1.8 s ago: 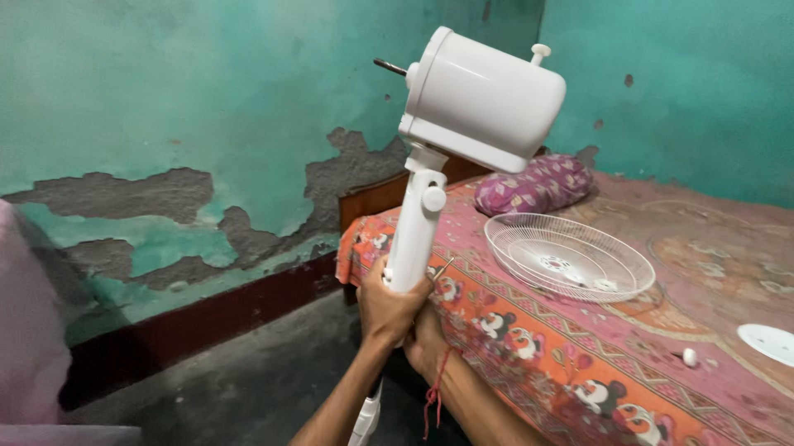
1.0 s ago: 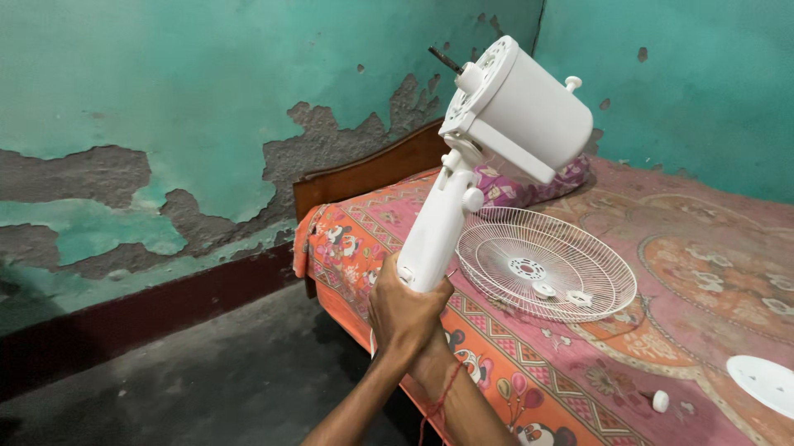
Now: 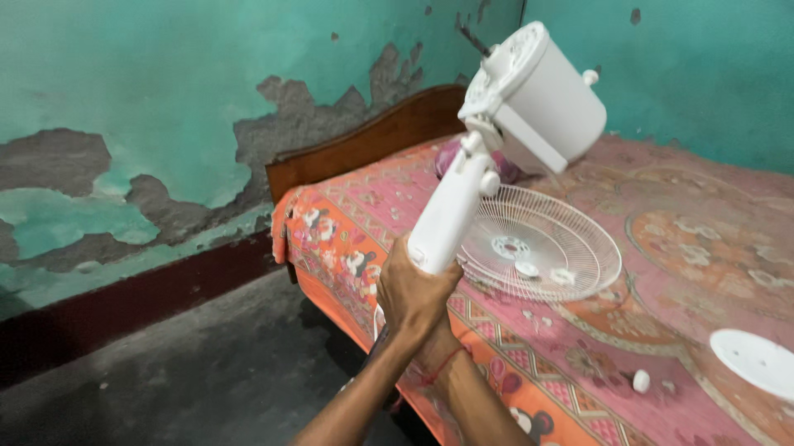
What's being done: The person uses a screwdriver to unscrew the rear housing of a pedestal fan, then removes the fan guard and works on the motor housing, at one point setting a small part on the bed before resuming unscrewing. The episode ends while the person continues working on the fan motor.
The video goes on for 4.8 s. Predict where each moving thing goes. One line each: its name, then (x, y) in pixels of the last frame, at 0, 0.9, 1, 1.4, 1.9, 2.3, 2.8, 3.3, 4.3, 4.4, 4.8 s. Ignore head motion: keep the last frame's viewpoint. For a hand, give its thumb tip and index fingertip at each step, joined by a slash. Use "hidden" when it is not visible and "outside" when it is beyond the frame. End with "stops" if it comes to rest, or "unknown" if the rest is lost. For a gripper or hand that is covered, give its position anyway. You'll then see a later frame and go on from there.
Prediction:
white pedestal fan: (435, 243) (387, 243) (366, 248) (190, 305) (134, 325) (104, 342) (98, 333) (93, 323) (94, 324) (96, 319) (79, 327)
small yellow and blue screwdriver: hidden (427, 320) (425, 326) (398, 366) outside outside outside (327, 364) (112, 340) (109, 344) (125, 330)
left hand: (455, 265)/(417, 235) (409, 264)/(376, 240) (391, 269)/(356, 241) (216, 306)/(210, 284) (118, 329)/(175, 275) (27, 342)/(137, 303) (45, 324)/(132, 299) (47, 324)/(152, 274) (114, 330)/(144, 287) (125, 329)/(151, 286) (60, 333)/(93, 270)
right hand: (430, 261)/(410, 266) (419, 304)/(409, 308) (416, 317)/(405, 322) (381, 369)/(377, 374) outside outside outside (301, 366)/(305, 359) (76, 325)/(80, 310) (75, 326)/(78, 311) (96, 315)/(88, 285)

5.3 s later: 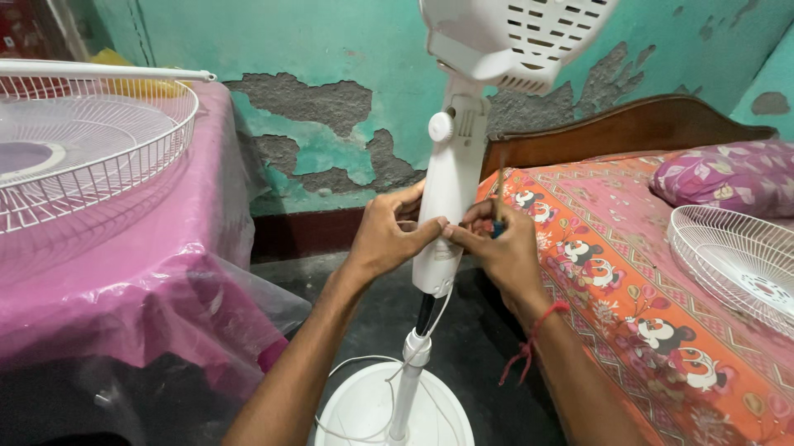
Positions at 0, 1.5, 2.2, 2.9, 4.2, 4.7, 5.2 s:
small yellow and blue screwdriver: (499, 204) (485, 256) (485, 256) (482, 256) (469, 237) (479, 241) (470, 244)
left hand: (444, 222)/(440, 172) (454, 248)/(438, 206) (452, 248)/(437, 206) (452, 249)/(437, 206) (470, 248)/(461, 221) (456, 235)/(461, 217) (453, 235)/(448, 218)
right hand: (448, 229)/(467, 222) (497, 274)/(500, 257) (494, 271)/(497, 256) (489, 269)/(492, 256) (473, 231)/(470, 251) (503, 277)/(490, 241) (481, 240)/(466, 248)

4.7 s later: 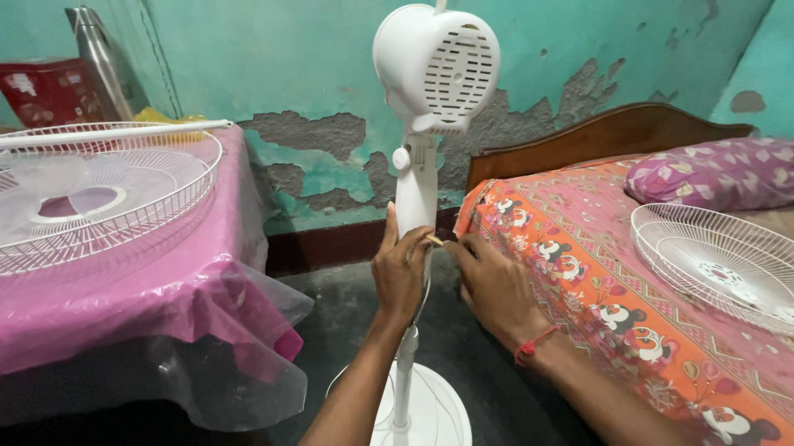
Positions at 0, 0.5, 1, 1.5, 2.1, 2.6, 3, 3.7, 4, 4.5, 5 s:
left hand: (427, 241)/(429, 226) (425, 241)/(419, 227) (428, 239)/(419, 225) (419, 236)/(422, 230) (419, 238)/(420, 228) (426, 242)/(412, 223) (418, 239)/(420, 228) (423, 235)/(422, 227) (425, 238)/(424, 227) (417, 242)/(422, 228) (421, 237)/(414, 218)
right hand: (462, 272)/(450, 243) (448, 244)/(438, 251) (452, 244)/(447, 235) (453, 256)/(451, 240) (436, 252)/(445, 244) (444, 231)/(445, 247) (444, 252)/(460, 239) (448, 246)/(463, 262) (449, 254)/(460, 254) (446, 246)/(449, 265) (443, 251)/(460, 256)

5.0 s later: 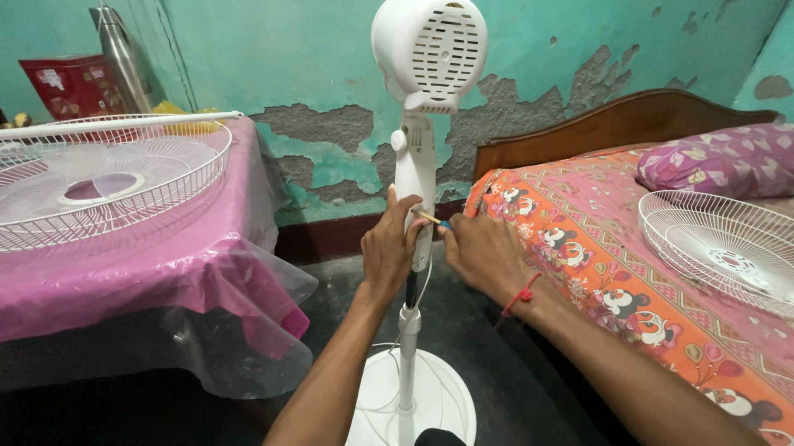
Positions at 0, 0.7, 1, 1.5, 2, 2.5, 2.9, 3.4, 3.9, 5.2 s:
white pedestal fan: (416, 218) (417, 218) (415, 217) (415, 219) (414, 221) (412, 223) (415, 222) (416, 219) (411, 220) (416, 236)
small yellow and blue screwdriver: (437, 223) (438, 222) (512, 213) (500, 185) (462, 212) (462, 226) (426, 228) (440, 217) (440, 217) (655, 318)
left hand: (423, 219)/(416, 200) (434, 225)/(402, 187) (445, 220)/(405, 198) (437, 217)/(424, 198) (435, 217)/(427, 195) (438, 222)/(420, 197) (401, 240)/(420, 242) (408, 239)/(425, 242) (425, 267)/(427, 241) (391, 411)/(408, 395)
right hand: (443, 231)/(461, 237) (444, 221)/(459, 254) (536, 225)/(531, 235) (492, 203)/(490, 199) (444, 202)/(433, 218) (438, 218)/(441, 207) (395, 238)/(423, 214) (409, 239)/(428, 219) (409, 242)/(424, 220) (656, 328)/(668, 339)

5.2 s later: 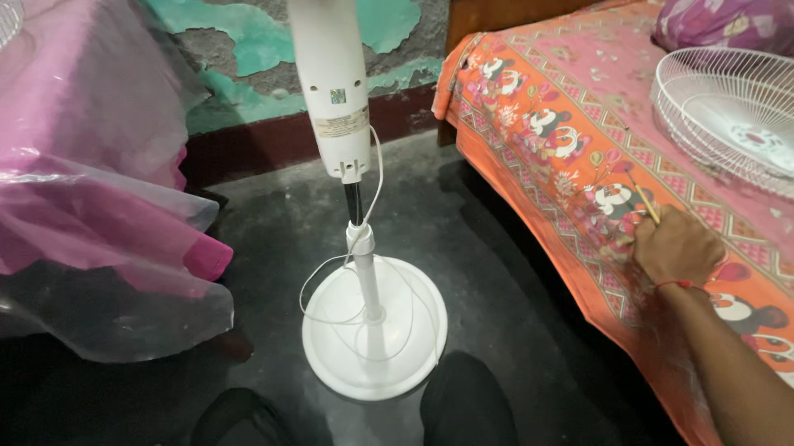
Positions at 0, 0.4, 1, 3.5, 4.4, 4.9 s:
right hand: (649, 218)/(660, 229) (645, 219)/(657, 228) (652, 208)/(640, 218) unknown

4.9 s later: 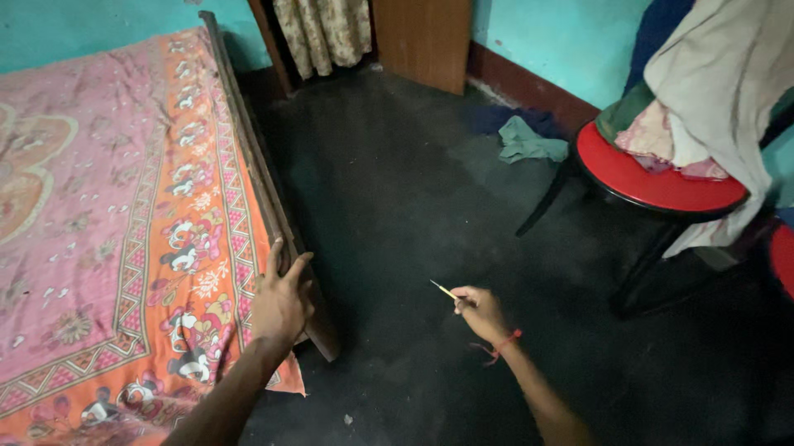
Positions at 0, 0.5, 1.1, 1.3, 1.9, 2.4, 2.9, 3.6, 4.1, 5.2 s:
small yellow and blue screwdriver: (449, 294) (492, 352) outside outside outside hidden hidden outside outside outside
left hand: (307, 288)/(310, 254) (312, 291)/(314, 256) (359, 346)/(356, 310) unknown
right hand: (456, 301)/(451, 291) (499, 362)/(492, 358) outside outside outside unknown

